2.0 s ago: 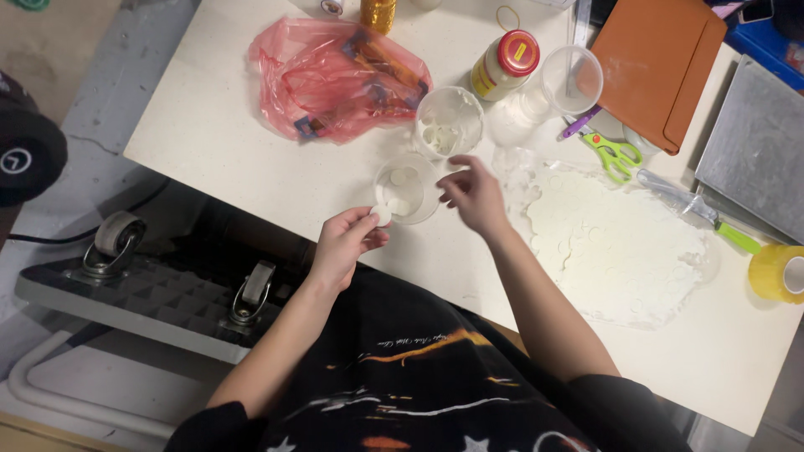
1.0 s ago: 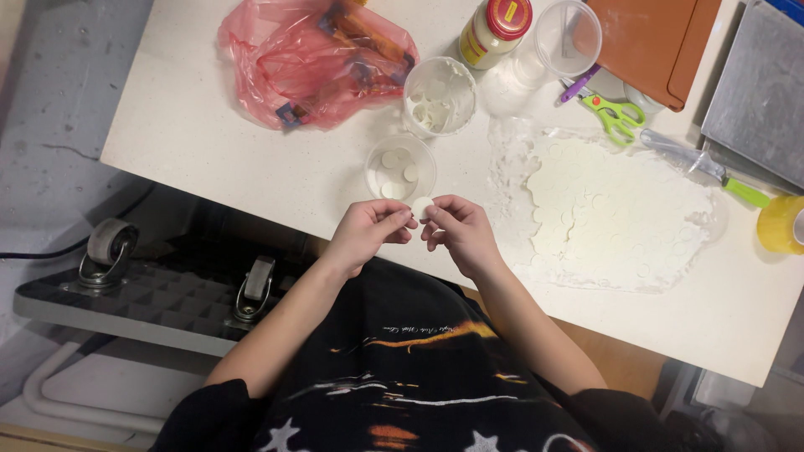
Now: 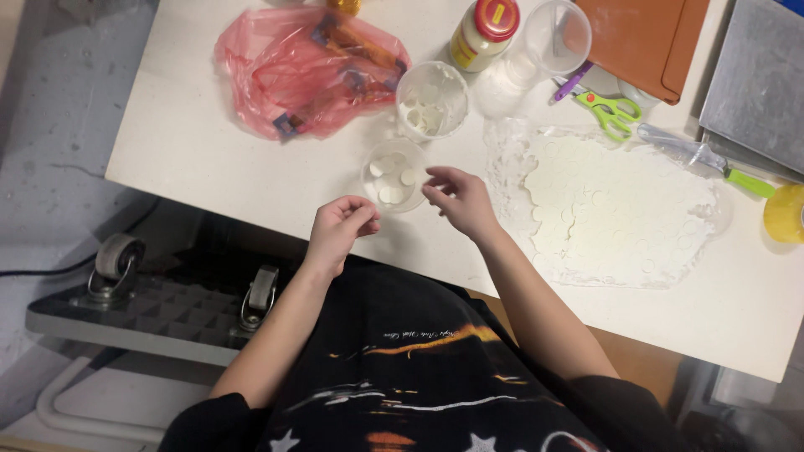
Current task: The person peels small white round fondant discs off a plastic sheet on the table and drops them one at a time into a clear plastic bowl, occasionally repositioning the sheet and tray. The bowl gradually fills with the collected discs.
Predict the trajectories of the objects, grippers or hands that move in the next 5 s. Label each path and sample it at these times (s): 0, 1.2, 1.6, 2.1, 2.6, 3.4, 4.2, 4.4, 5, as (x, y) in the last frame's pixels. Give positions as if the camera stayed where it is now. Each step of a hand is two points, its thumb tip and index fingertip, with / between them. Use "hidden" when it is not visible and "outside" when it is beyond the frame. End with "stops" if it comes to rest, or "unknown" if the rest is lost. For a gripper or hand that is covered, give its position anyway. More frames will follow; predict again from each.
small white fondant disc: hidden (588, 200) (588, 200) (588, 200) (577, 224) (404, 178) stops
small white fondant disc: hidden hidden hidden hidden hidden hidden (584, 207) (555, 195) (413, 203)
left hand: (370, 205)/(374, 208) (494, 244)/(492, 219) (486, 250)/(480, 229) (492, 252)/(489, 235) (481, 251)/(478, 235) (440, 247)/(439, 232) (473, 252)/(467, 238) (455, 249)/(449, 235) (404, 207)/(406, 206)
right hand: (427, 188)/(429, 172) (549, 241)/(570, 219) (537, 249)/(551, 193) (557, 243)/(553, 234) (568, 218)/(566, 210) (572, 173)/(579, 165) (576, 201)/(585, 196) (549, 186)/(551, 184) (438, 181)/(424, 185)

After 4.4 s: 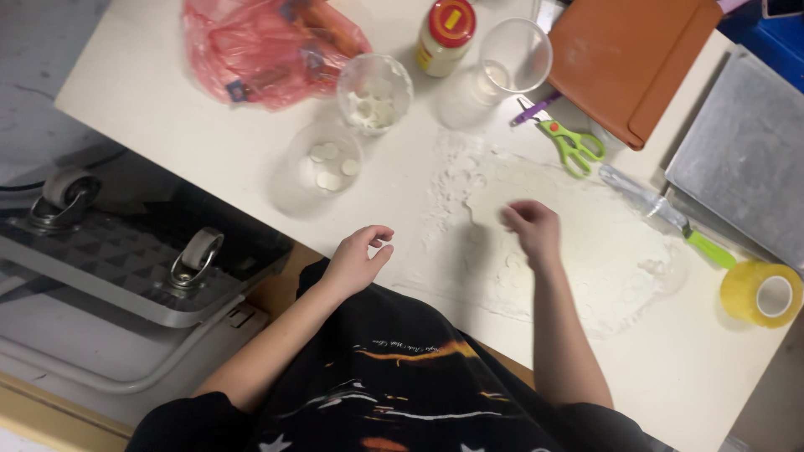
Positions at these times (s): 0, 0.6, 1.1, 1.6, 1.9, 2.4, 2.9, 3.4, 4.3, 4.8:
small white fondant disc: (507, 218) (347, 191) (347, 191) (339, 186) (340, 186) (341, 185) (340, 185) (344, 165) hidden hidden
left hand: (391, 249)/(390, 234) (335, 193)/(340, 193) (339, 182)/(341, 186) (333, 175)/(337, 180) (333, 176)/(337, 180) (336, 176)/(338, 181) (335, 174)/(341, 180) (344, 166)/(344, 161) (447, 208)/(421, 173) (469, 192)/(464, 195)
right hand: (503, 208)/(506, 206) (375, 174)/(363, 176) (364, 188)/(358, 192) (353, 189)/(349, 193) (353, 191)/(349, 193) (353, 190)/(350, 194) (351, 189)/(348, 193) (436, 205)/(432, 212) (516, 256)/(508, 257) (519, 238)/(512, 238)

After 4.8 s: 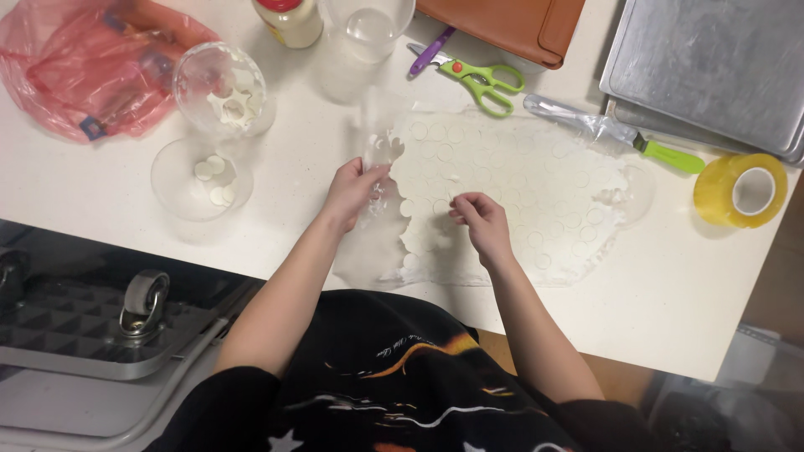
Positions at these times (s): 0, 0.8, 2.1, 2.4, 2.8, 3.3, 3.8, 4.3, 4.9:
clear plastic sheet with rolled white fondant: (487, 196) (521, 198) (520, 195) (522, 195) (523, 197) (512, 197) (511, 197) (506, 196) (503, 197)
left hand: (390, 165)/(389, 168) (450, 172)/(460, 159) (445, 152)/(439, 164) (458, 171)/(465, 153) (463, 172)/(471, 154) (430, 159)/(421, 169) (437, 168)/(430, 176) (426, 159)/(416, 159) (412, 151)/(408, 153)
right hand: (460, 199)/(454, 200) (482, 147)/(498, 116) (481, 147)/(466, 133) (460, 160)/(474, 131) (473, 157)/(466, 141) (481, 148)/(461, 141) (464, 153)/(463, 152) (479, 160)/(474, 148) (446, 178)/(456, 164)

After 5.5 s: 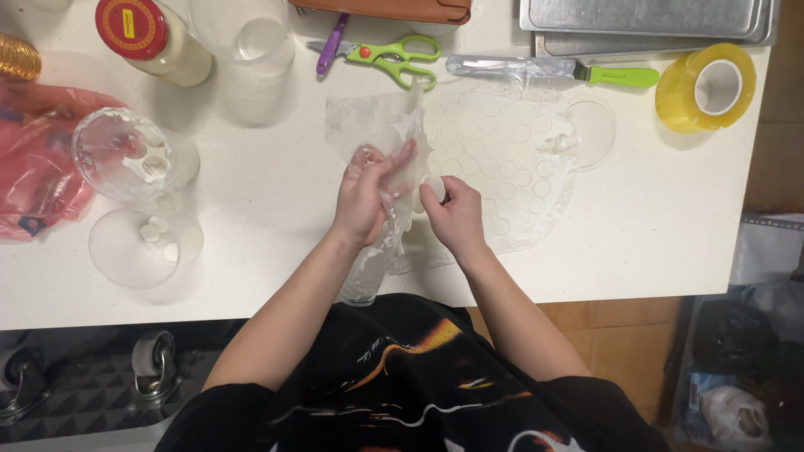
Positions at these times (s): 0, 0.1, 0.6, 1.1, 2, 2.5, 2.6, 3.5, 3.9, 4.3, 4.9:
clear plastic sheet with rolled white fondant: (462, 176) (461, 176) (426, 177) stops
small white fondant disc: (435, 188) (436, 188) (440, 186) (274, 221) (192, 215) (216, 204) (216, 203) (231, 198) (233, 196) (199, 180) (193, 179)
small white fondant disc: hidden hidden (418, 205) (266, 237) (168, 225) (151, 221) (150, 221) (144, 170) hidden hidden hidden
left hand: (384, 160)/(380, 160) (380, 160)/(376, 160) (294, 162)/(256, 147) (257, 237)/(262, 219) (171, 225)/(178, 213) (162, 222)/(159, 198) (159, 221)/(155, 193) (159, 162)/(156, 151) (169, 170)/(179, 165) (177, 196)/(191, 189) (177, 192)/(188, 190)
right hand: (422, 188)/(431, 196) (425, 187)/(428, 193) (434, 190)/(427, 196) (267, 223)/(275, 232) (190, 211)/(196, 209) (216, 199)/(221, 201) (218, 202)/(222, 202) (233, 199)/(237, 196) (240, 197)/(240, 197) (205, 181)/(208, 180) (199, 180)/(202, 179)

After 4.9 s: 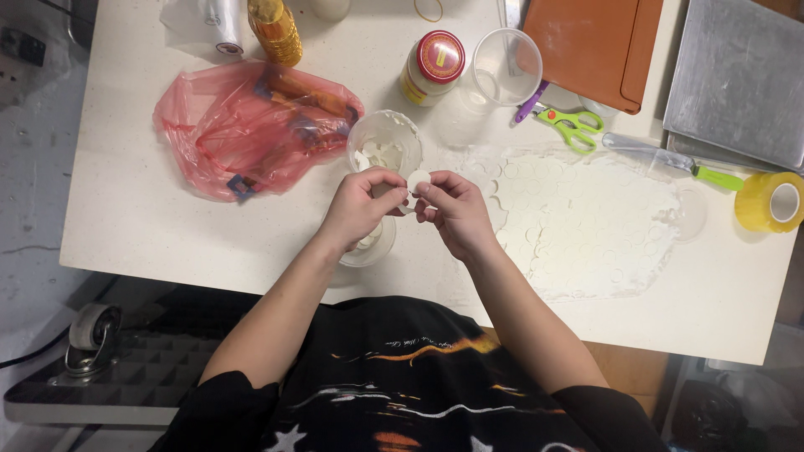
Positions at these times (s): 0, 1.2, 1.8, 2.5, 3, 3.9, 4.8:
small white fondant disc: (418, 182) (425, 175) (425, 183) (420, 190) (419, 197) (423, 196) (372, 228)
left hand: (403, 190)/(407, 190) (389, 163)/(393, 162) (402, 178)/(405, 178) (406, 187)/(407, 191) (406, 196)/(408, 200) (408, 195)/(408, 201) (310, 187)/(321, 197)
right hand: (425, 185)/(422, 184) (430, 174)/(427, 173) (421, 182)/(418, 185) (417, 192)/(418, 188) (417, 198)/(415, 192) (422, 197)/(419, 193) (382, 229)/(378, 226)

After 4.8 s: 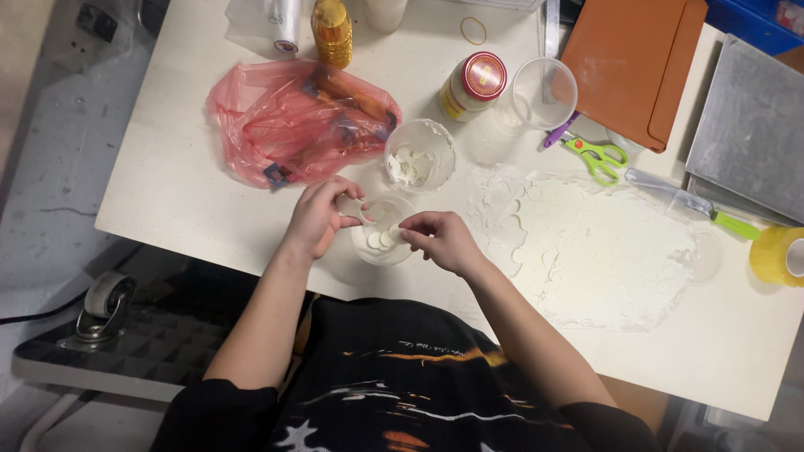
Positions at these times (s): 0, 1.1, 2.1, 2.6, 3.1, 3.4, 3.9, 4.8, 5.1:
small white fondant disc: hidden (437, 169) (436, 172) (432, 173) (397, 160) (393, 199) (377, 212) hidden hidden
left hand: (342, 184)/(351, 195) (401, 162)/(405, 157) (432, 171)/(429, 155) (429, 170)/(426, 154) (391, 161)/(389, 150) (388, 201)/(386, 188) (376, 218)/(376, 202) (479, 273)/(468, 248) (472, 282)/(461, 258)
right hand: (405, 234)/(401, 231) (451, 174)/(449, 175) (451, 175)/(445, 178) (453, 173)/(444, 177) (439, 170)/(442, 155) (451, 207)/(448, 196) (542, 281)/(538, 273) (559, 262)/(574, 236) (522, 265)/(533, 223)

